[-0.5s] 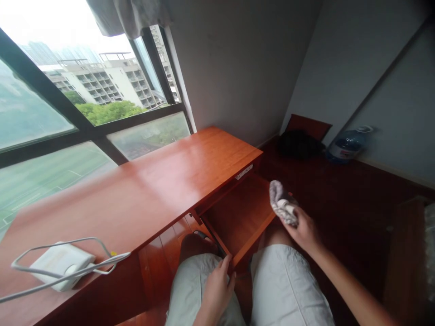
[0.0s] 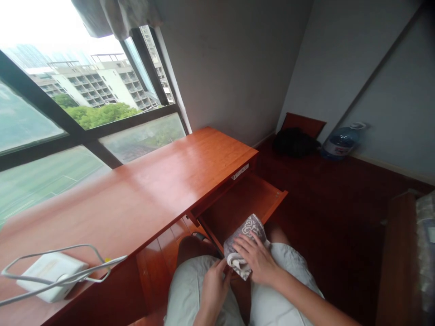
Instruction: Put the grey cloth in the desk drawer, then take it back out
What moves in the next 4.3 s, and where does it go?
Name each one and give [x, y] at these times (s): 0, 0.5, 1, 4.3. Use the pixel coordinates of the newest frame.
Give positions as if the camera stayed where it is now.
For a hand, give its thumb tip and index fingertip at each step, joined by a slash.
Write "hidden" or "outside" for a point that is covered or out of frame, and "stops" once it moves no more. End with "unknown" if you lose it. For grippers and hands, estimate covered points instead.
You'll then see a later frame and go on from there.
grey patterned cloth: [245, 243] [261, 205] [244, 204] [240, 213]
wooden desk drawer: [241, 211] [239, 215] [242, 217] [249, 219]
left hand: [228, 271]/[234, 265] [230, 270]/[233, 259] [231, 273]/[235, 261] [233, 284]/[238, 266]
right hand: [244, 270]/[232, 247] [266, 209]/[259, 197] [239, 221]/[236, 203] [204, 209]/[202, 208]

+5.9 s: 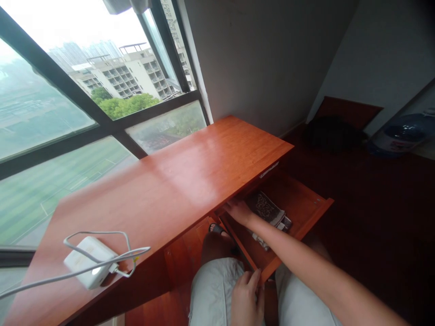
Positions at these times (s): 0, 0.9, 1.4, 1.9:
grey patterned cloth: [268, 216] [266, 200] [253, 206] [239, 213]
right hand: [226, 209]/[219, 206] [257, 198]/[254, 188] unknown

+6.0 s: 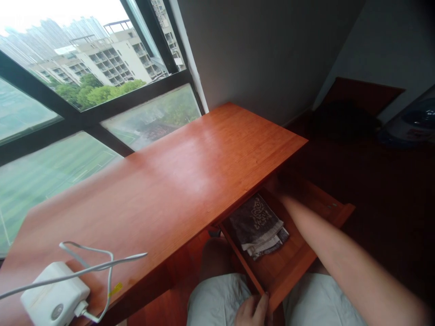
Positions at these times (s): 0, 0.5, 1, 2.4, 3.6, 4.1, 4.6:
grey patterned cloth: [257, 226] [257, 226] [257, 226] [247, 217] [253, 208] [257, 217] [261, 226]
wooden desk drawer: hidden [283, 234] [283, 233] [285, 234] [276, 226] [276, 233] [279, 228]

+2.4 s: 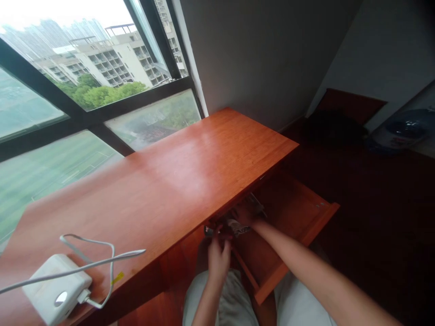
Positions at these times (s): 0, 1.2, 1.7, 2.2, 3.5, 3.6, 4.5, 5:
grey patterned cloth: [243, 216] [249, 207] [252, 216] [256, 225] [278, 199] [279, 197] [264, 236] [268, 210]
wooden desk drawer: [277, 230] [270, 224] [270, 232] [272, 226] stops
left hand: [228, 242]/[225, 227] [246, 265]/[234, 257] [250, 272]/[230, 262] [254, 273]/[237, 256] stops

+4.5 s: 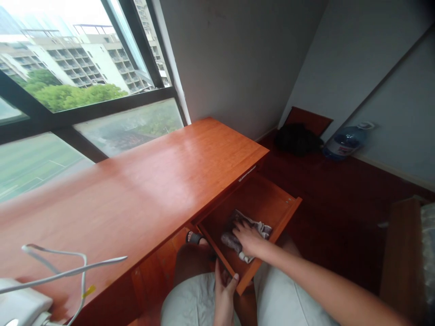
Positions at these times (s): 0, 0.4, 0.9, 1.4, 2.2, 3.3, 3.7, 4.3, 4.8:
grey patterned cloth: [245, 235] [247, 210] [220, 226] [247, 217] [288, 202] [272, 187] [275, 188] [262, 186] [259, 179]
right hand: [245, 248]/[233, 232] [236, 216]/[235, 208] [214, 225]/[207, 219] unknown

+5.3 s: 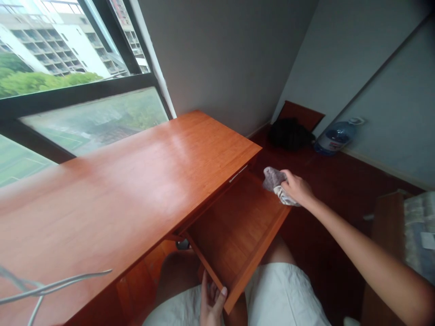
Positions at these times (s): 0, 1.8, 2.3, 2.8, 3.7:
grey patterned cloth: [279, 185] hidden hidden [271, 203] [265, 212]
wooden desk drawer: [238, 230] [230, 229] [230, 229] [232, 223] [225, 219]
left hand: [220, 286]/[205, 270] [230, 254]/[227, 237] unknown

